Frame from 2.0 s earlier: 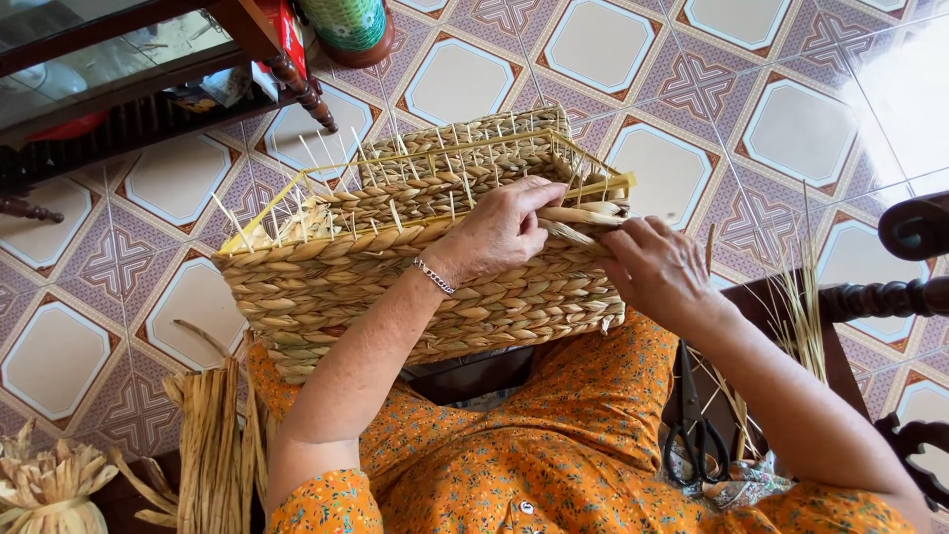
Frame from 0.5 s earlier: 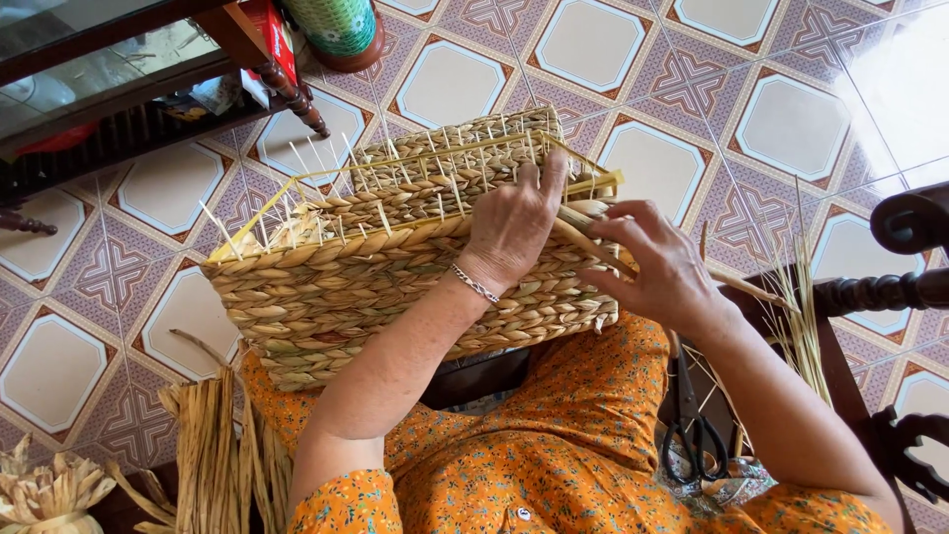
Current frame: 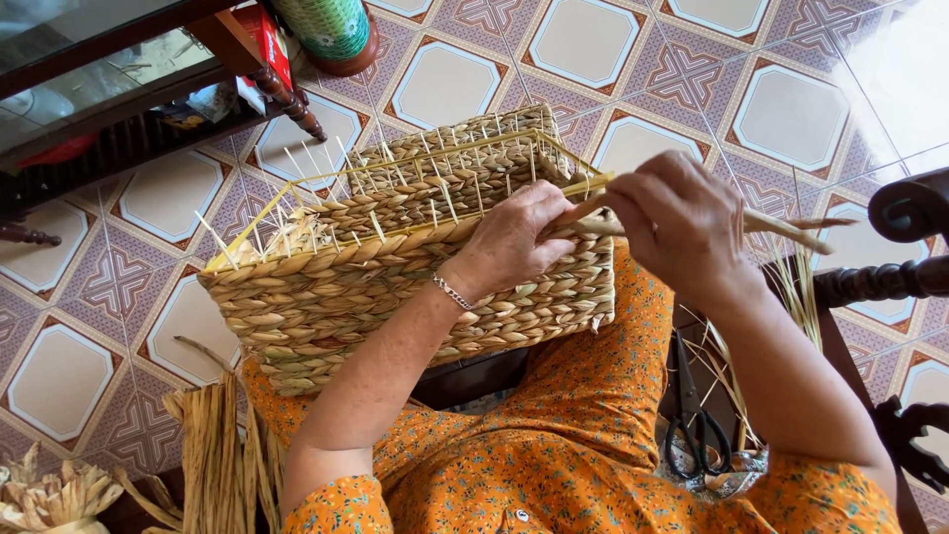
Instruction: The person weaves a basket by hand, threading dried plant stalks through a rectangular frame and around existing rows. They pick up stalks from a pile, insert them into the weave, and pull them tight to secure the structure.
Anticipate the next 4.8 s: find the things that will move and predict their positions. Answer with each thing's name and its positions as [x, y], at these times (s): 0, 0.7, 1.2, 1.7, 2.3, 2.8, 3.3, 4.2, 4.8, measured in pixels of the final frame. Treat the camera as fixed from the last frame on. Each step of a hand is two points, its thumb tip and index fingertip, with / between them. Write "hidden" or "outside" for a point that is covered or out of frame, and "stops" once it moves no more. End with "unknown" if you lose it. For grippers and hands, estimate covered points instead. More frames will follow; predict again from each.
long dried plant stalk: [712, 220] [702, 226] [663, 246] [680, 209] [666, 191] [633, 206] [667, 200] [639, 264] [580, 243]
shorter dried plant stalk: [601, 227] [590, 234] [591, 237] [602, 219] [619, 234] [610, 226] [650, 245] [588, 229] [599, 211]
left hand: [566, 241]/[568, 218] [552, 206]/[546, 216] [571, 192]/[564, 178] [572, 231]/[581, 198] [566, 208]/[557, 212] [578, 178]/[562, 176] [575, 207]/[563, 188] [580, 220]/[585, 211] [578, 197]/[588, 189]
right hand: [609, 192]/[620, 190] [592, 205]/[614, 192] [605, 250]/[608, 227] [599, 197]/[613, 186] [588, 201]/[605, 190] [626, 214]/[637, 195] [709, 270]/[720, 268] [588, 251]/[590, 238] [619, 201]/[609, 195]

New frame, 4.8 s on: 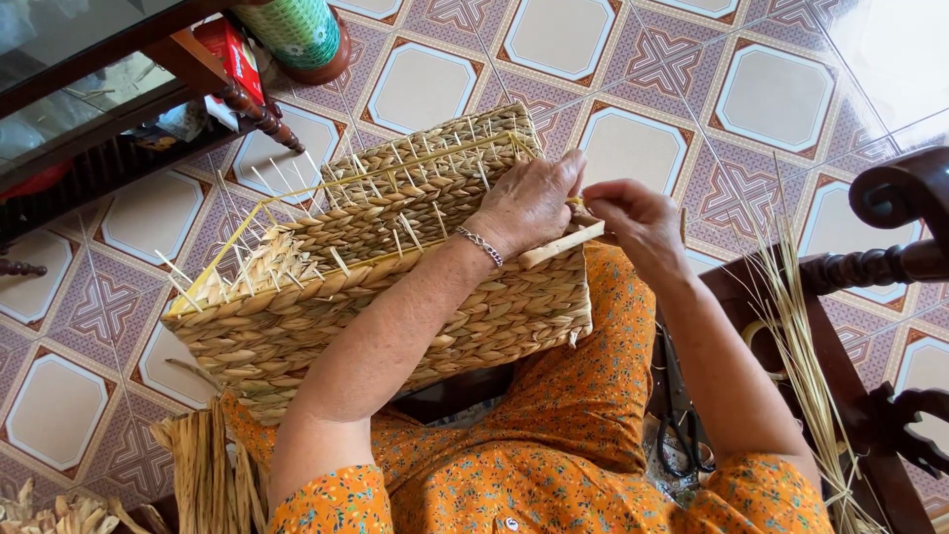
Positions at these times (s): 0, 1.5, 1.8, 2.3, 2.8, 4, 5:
rectangular woven basket with yellow frame: [383, 282] [389, 280] [392, 281] [404, 274] [386, 276] [430, 272] [524, 270]
long dried plant stalk: [564, 245] [604, 238] [636, 248] [649, 233] [634, 224] [688, 257] [403, 447]
shorter dried plant stalk: [581, 212] [594, 212] [635, 198] [646, 212] [643, 185] [603, 153] [444, 306]
left hand: [559, 199]/[568, 190] [565, 225]/[576, 222] [573, 240]/[592, 199] [573, 223]/[582, 213] [575, 214]/[572, 201] [540, 165]/[521, 192] [364, 305]/[365, 296]
right hand: [600, 201]/[590, 195] [610, 167]/[628, 167] [697, 174]/[704, 178] [736, 217]/[732, 216] [659, 227]/[670, 207] [641, 191]/[620, 194] [653, 340]/[688, 308]

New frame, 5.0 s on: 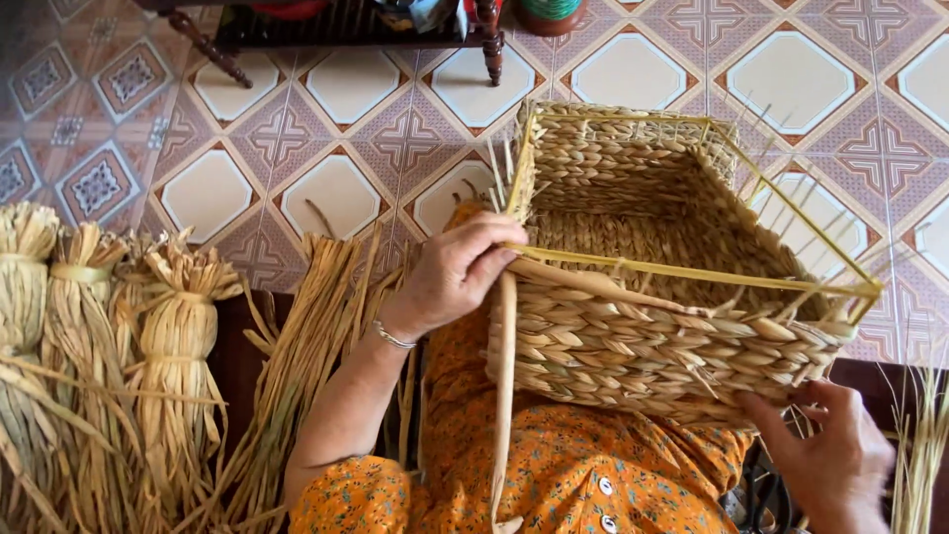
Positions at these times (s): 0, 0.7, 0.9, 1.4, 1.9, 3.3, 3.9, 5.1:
rectangular woven basket with yellow frame: [667, 282] [660, 272] [656, 267] [652, 264] [651, 262] [648, 267] [663, 263] [664, 267]
long dried plant stalk: [504, 393] [537, 396] [538, 387] [543, 377] [647, 309] [622, 310] [598, 309] [622, 282]
shorter dried plant stalk: [593, 282] [588, 280] [578, 278] [598, 258] [600, 270] [606, 249] [606, 272] [615, 269]
left hand: [516, 251]/[522, 243] [542, 284]/[558, 254] [545, 277]/[555, 248] [538, 260]/[551, 248] [546, 275]/[559, 250] [567, 261]/[576, 243] [576, 252]/[572, 244] [582, 255]/[573, 254]
right hand: [757, 404]/[814, 389] [620, 297]/[628, 279] [608, 295]/[617, 277] [589, 304]/[580, 293] [598, 296]/[578, 276] [614, 247]/[632, 241] [618, 291]/[631, 288] [654, 282]/[657, 275]

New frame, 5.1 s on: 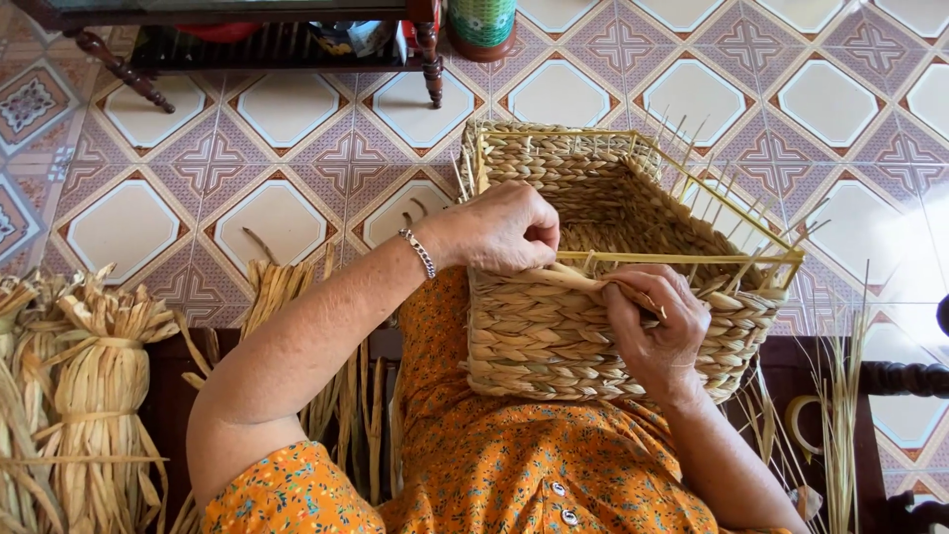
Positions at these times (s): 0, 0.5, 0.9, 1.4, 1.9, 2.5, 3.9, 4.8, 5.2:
long dried plant stalk: [586, 283] [566, 295] [558, 309] [560, 305] [601, 326] [585, 314] [597, 318] [594, 284] [590, 266]
shorter dried plant stalk: [578, 271] [592, 278] [573, 279] [557, 285] [579, 255] [591, 283] hidden hidden hidden
left hand: [546, 260]/[537, 259] [553, 277]/[564, 271] [554, 274]/[577, 273] [568, 274]/[575, 277] [619, 230]/[612, 230] [639, 266]/[642, 257] [567, 293]/[583, 254] [564, 281]/[557, 272] [563, 284]/[555, 277]
right hand: [615, 282]/[618, 275] [598, 294]/[616, 281] [575, 309]/[582, 276] [560, 316]/[592, 280] [573, 311]/[566, 292] [615, 290]/[621, 272] [587, 270]/[600, 272] [619, 285]/[641, 288] [604, 263]/[639, 263]

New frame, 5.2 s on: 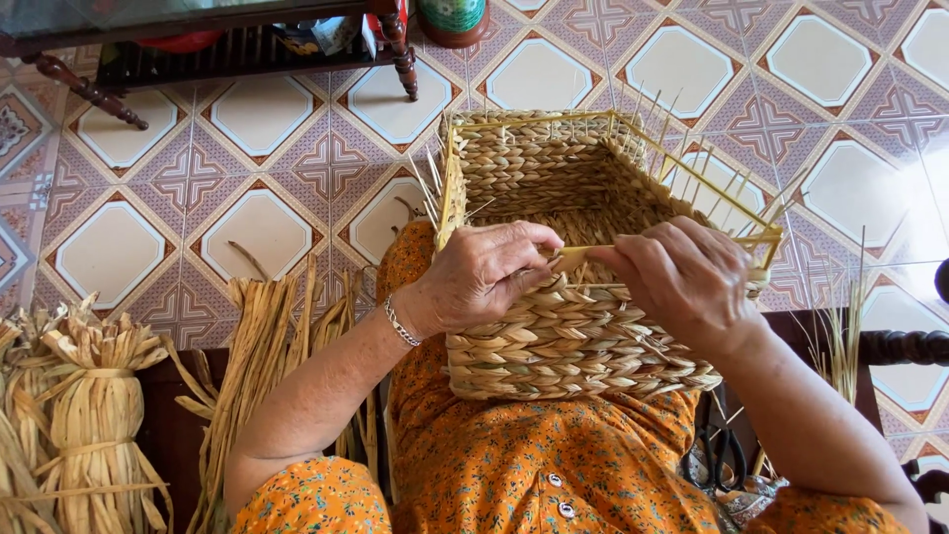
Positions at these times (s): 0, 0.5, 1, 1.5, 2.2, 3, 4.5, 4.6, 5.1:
long dried plant stalk: [578, 257] [574, 253] [588, 256] [582, 188] [539, 244] [547, 264] [551, 264] [549, 265] [530, 277]
left hand: [553, 276]/[543, 270] [530, 268]/[542, 262] [594, 256]/[615, 246] [560, 232]/[575, 233] [530, 233]/[533, 226] [542, 257]/[541, 259] [538, 256]/[537, 249] [541, 261]/[537, 251] [517, 304]/[509, 302]
right hand: [593, 253]/[629, 251] [584, 254]/[622, 238] [573, 246]/[615, 224] [555, 291]/[543, 258] [555, 293]/[542, 266] [557, 290]/[546, 270] [551, 279]/[552, 272] stops

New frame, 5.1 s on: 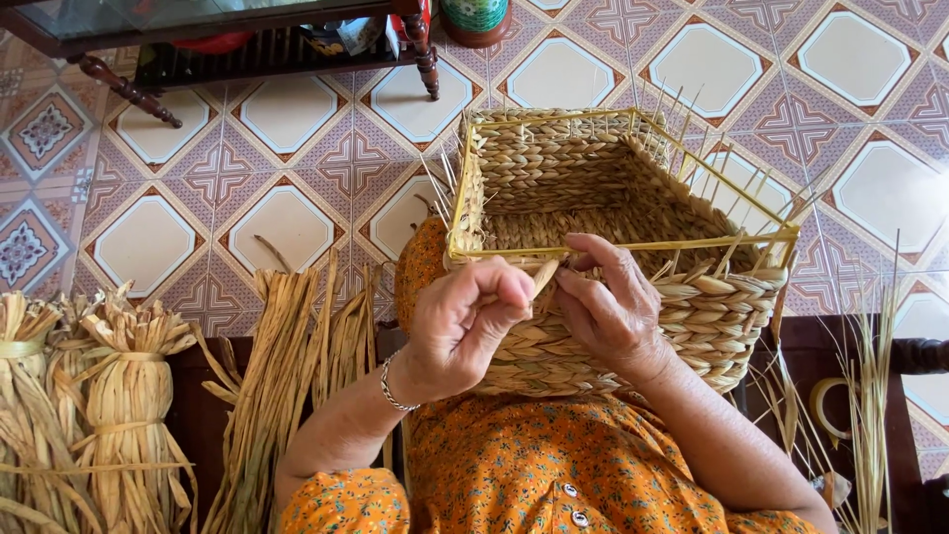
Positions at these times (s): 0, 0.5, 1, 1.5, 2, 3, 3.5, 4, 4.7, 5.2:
rectangular woven basket with yellow frame: [614, 257] [614, 262] [553, 283] [545, 267] [588, 268] [599, 282] [597, 284] [598, 287] stops
long dried plant stalk: [543, 277] [532, 244] [536, 226] [551, 213] [531, 239] [544, 342] [531, 351] [530, 352] [534, 344] [531, 338]
flat dried plant stalk: hidden hidden hidden [328, 295] [346, 290] [371, 334] [393, 330] [416, 316] [476, 309] [463, 323]
left hand: [528, 304]/[520, 301] [359, 252]/[365, 246] [263, 322]/[259, 315] [340, 308]/[333, 314] [334, 314]/[335, 301] [462, 312]/[462, 282] [505, 316]/[525, 281] [515, 300]/[520, 282] [527, 307]/[521, 286] [524, 318]/[520, 286]
right hand: [560, 283]/[568, 275] [603, 264]/[610, 262] [582, 269]/[597, 246] [593, 265]/[601, 239] [589, 275]/[599, 257] [557, 317]/[551, 311] [542, 326]/[540, 317] [569, 334]/[549, 319] [535, 273]/[515, 270] [530, 277]/[525, 278]

